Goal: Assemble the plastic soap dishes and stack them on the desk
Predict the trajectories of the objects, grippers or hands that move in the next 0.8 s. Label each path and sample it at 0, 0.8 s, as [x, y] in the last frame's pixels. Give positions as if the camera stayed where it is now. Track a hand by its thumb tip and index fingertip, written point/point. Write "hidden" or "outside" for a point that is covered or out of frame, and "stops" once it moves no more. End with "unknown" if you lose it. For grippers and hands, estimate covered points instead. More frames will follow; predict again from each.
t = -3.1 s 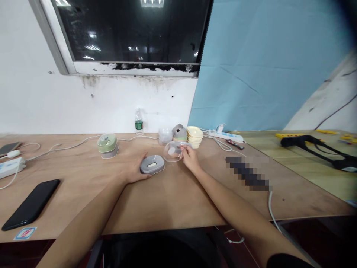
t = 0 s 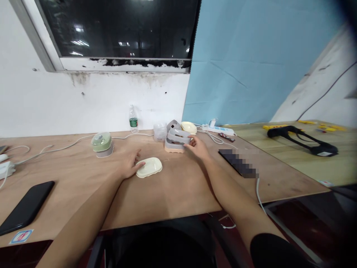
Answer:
left hand: [143, 162]/[141, 150] [146, 169]/[144, 153]

